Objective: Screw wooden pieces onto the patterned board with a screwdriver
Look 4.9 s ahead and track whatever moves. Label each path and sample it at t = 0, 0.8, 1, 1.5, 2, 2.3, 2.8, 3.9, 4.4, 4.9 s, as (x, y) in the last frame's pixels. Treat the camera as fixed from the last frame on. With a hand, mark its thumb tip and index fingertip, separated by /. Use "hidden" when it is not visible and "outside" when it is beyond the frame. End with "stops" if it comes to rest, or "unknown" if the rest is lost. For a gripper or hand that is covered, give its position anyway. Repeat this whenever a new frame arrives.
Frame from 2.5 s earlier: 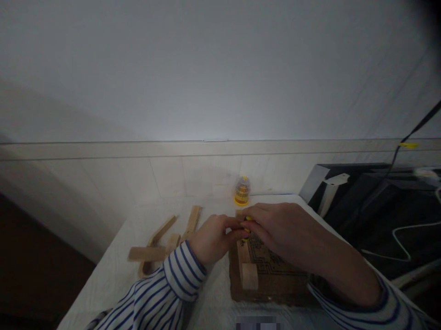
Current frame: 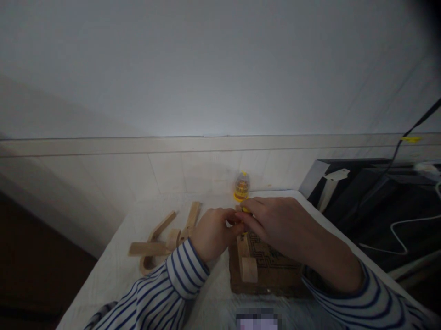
left hand: (246, 225)/(243, 227) (248, 225)/(248, 228) (248, 226)/(250, 229) (246, 226)/(245, 225) (247, 225)/(243, 228) (247, 225)/(246, 228) (247, 225)/(249, 227) (248, 227)/(245, 228) (247, 228)/(252, 228) (248, 227)/(243, 226)
right hand: (242, 215)/(247, 217) (247, 215)/(250, 221) (245, 217)/(250, 221) (243, 215)/(250, 219) (250, 218)/(245, 220) (249, 215)/(246, 220) (247, 216)/(249, 220) (249, 214)/(245, 218) (247, 215)/(249, 221) (245, 215)/(249, 218)

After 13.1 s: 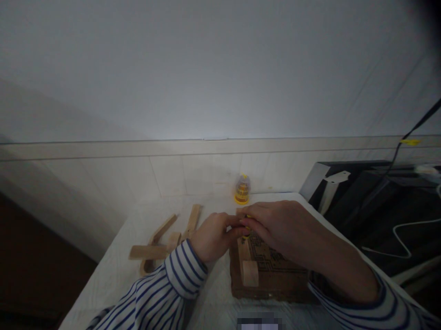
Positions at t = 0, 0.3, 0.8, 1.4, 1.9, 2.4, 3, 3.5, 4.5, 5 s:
yellow and black screwdriver: (247, 224) (246, 225) (246, 222) (246, 223) (247, 223) (248, 222) (250, 219) (249, 220) (249, 214) (250, 215)
left hand: (249, 231)/(251, 233) (248, 231)/(252, 233) (248, 230)/(244, 230) (249, 230)/(247, 233) (250, 231)/(252, 233) (249, 231)/(252, 234) (247, 245)/(244, 206) (252, 262)/(256, 221) (244, 273)/(256, 231) (246, 261)/(257, 221)
right hand: (248, 219)/(250, 225) (247, 220)/(250, 225) (243, 219)/(245, 220) (247, 218)/(248, 223) (246, 220)/(250, 224) (243, 220)/(250, 223) (249, 219)/(252, 222) (248, 219)/(249, 221) (252, 213)/(241, 212) unknown

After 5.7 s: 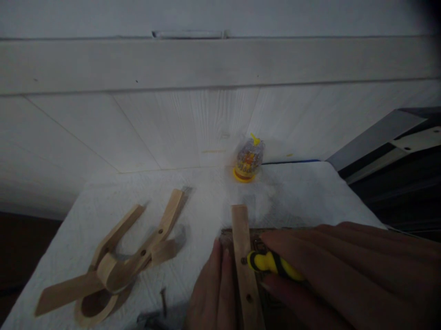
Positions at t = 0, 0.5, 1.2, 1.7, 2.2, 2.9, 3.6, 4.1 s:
yellow and black screwdriver: (274, 264) (274, 264) (272, 267) (271, 267) (269, 272) (273, 265) (269, 266) (277, 266)
left hand: (232, 301)/(227, 259) (239, 301)/(236, 263) stops
right hand: (288, 267)/(259, 265) (287, 271)/(261, 277) (287, 273)/(258, 279) (283, 273)/(275, 297) (282, 292)/(256, 271) (283, 307)/(249, 257) (271, 310)/(256, 278) (272, 306)/(276, 281)

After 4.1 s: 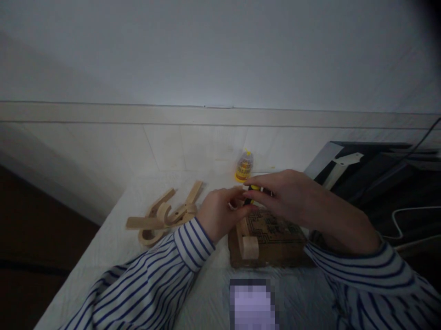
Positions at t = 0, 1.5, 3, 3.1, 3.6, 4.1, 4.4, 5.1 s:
yellow and black screwdriver: (252, 192) (250, 195) (246, 197) (247, 195) (248, 196) (242, 199) stops
left hand: (255, 208)/(248, 203) (252, 207)/(251, 206) (240, 240)/(242, 211) (240, 240)/(242, 212) (240, 241)/(243, 211) (241, 242)/(242, 216) (242, 241)/(242, 217) (242, 241)/(243, 213)
right hand: (247, 195)/(251, 198) (255, 193)/(249, 196) (251, 199)/(241, 198) (251, 197)/(243, 198) (249, 197)/(252, 201) (238, 205)/(230, 197) (245, 211)/(228, 198) (244, 208)/(234, 191)

